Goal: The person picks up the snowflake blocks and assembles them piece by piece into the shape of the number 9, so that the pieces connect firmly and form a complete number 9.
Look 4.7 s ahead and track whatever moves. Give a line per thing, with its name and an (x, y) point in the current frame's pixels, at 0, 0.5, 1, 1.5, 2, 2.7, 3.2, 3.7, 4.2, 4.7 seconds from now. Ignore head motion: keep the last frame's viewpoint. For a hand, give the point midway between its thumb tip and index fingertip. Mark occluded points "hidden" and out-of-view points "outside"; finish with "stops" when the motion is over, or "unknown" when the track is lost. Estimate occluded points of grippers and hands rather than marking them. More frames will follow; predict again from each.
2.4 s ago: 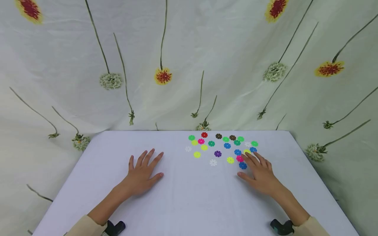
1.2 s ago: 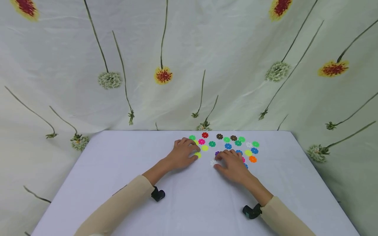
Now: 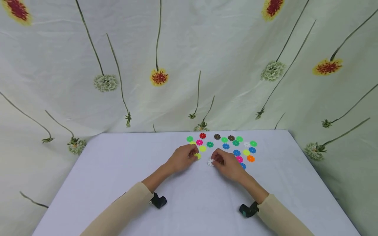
yellow snowflake block: (198, 156) (199, 162) (197, 166) (198, 168) (198, 169) (196, 176) (188, 179) (182, 180) stops
white snowflake block: (210, 162) (209, 160) (206, 162) (203, 165) (202, 166) (200, 171) (193, 173) (185, 174) stops
left hand: (190, 156) (190, 161) (189, 164) (189, 166) (190, 167) (193, 168) (183, 172) (176, 174) stops
right hand: (205, 161) (202, 159) (200, 162) (196, 164) (196, 167) (196, 173) (192, 163) (182, 153) stops

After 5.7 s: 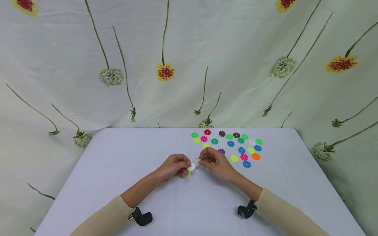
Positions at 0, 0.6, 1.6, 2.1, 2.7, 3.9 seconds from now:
yellow snowflake block: (190, 173) (191, 174) (191, 178) (189, 179) (186, 179) (185, 180)
white snowflake block: (193, 167) (194, 168) (193, 172) (191, 173) (189, 173) (187, 173)
white snowflake block: (197, 162) (197, 162) (198, 166) (196, 167) (193, 167) (191, 168)
right hand: (192, 160) (191, 163) (194, 164) (196, 154) (192, 142) (191, 142)

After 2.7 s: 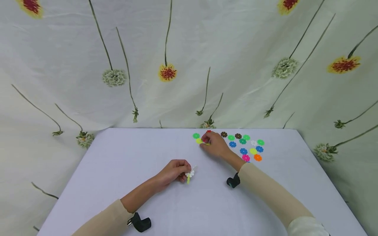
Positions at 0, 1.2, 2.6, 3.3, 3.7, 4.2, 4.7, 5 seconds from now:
yellow snowflake block: (188, 180) (187, 180) (189, 179) (191, 181) (195, 182) (199, 188) (201, 190) (198, 189)
white snowflake block: (191, 173) (189, 173) (191, 173) (193, 175) (196, 177) (196, 181) (196, 184) (192, 183)
white snowflake block: (195, 168) (193, 168) (195, 168) (196, 170) (199, 172) (198, 175) (196, 177) (193, 177)
yellow snowflake block: (199, 141) (198, 145) (201, 164) (201, 166) (203, 168) (200, 169) (197, 172) (194, 170)
right hand: (194, 143) (193, 143) (194, 160) (194, 163) (196, 164) (193, 163) (191, 164) (189, 159)

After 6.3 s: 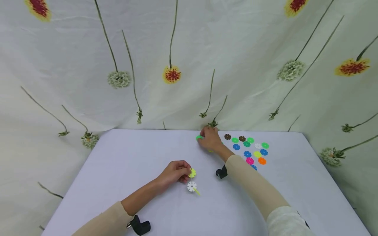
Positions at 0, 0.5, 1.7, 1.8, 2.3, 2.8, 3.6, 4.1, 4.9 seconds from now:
yellow snowflake block: (197, 193) (198, 192) (202, 190) (202, 188) (201, 189) (200, 194) (200, 197) (205, 197) (204, 197)
white snowflake block: (192, 187) (192, 187) (197, 185) (196, 182) (196, 183) (195, 188) (196, 190) (201, 191) (199, 191)
white snowflake block: (192, 180) (192, 180) (196, 178) (195, 176) (196, 177) (196, 181) (197, 183) stops
yellow snowflake block: (193, 173) (193, 173) (197, 172) (196, 170) (197, 171) (198, 175) (199, 177) stops
light green snowflake block: (199, 138) (198, 141) (203, 161) (202, 163) (200, 166) (201, 171) stops
left hand: (183, 171) (183, 171) (187, 170) (187, 169) (188, 169) (189, 173) (192, 174) (191, 176) (189, 176)
right hand: (192, 137) (193, 137) (195, 159) (195, 160) (194, 164) (195, 168) (197, 170) (196, 170) (203, 147)

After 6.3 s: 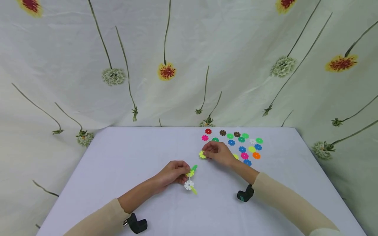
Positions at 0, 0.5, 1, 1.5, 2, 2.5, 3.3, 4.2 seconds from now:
yellow snowflake block: (194, 191) (196, 191) (197, 192) (198, 194) (205, 190) (215, 193) (210, 194) (208, 196)
white snowflake block: (189, 185) (190, 185) (191, 187) (192, 188) (199, 186) (209, 192) (203, 192) (200, 195)
white snowflake block: (190, 179) (190, 179) (191, 180) (192, 182) (197, 179) (204, 186) (198, 187) (196, 190)
yellow snowflake block: (191, 173) (190, 173) (191, 174) (193, 175) (196, 173) (200, 180) (194, 181) (192, 184)
light green snowflake block: (194, 168) (194, 167) (194, 169) (196, 170) (197, 167) (200, 173) (194, 174) (192, 177)
yellow snowflake block: (202, 155) (200, 161) (200, 164) (200, 166) (200, 162) (201, 167) (195, 168) (192, 170)
left hand: (183, 172) (183, 171) (183, 172) (184, 172) (186, 171) (191, 167) (186, 167) (183, 169)
right hand: (196, 152) (194, 157) (192, 160) (191, 161) (194, 157) (195, 162) (196, 152) (197, 136)

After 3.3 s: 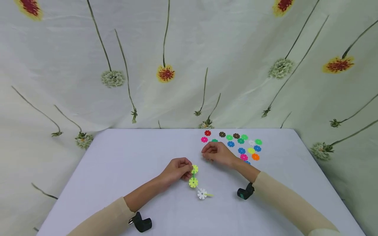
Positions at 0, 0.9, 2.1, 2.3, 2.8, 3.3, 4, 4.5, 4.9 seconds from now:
pink snowflake block: (204, 140) (204, 137) (202, 155) (202, 159) (199, 166) (199, 168) stops
right hand: (196, 154) (196, 138) (196, 153) (196, 157) (194, 163) (194, 166) (192, 168) (193, 167) (198, 156)

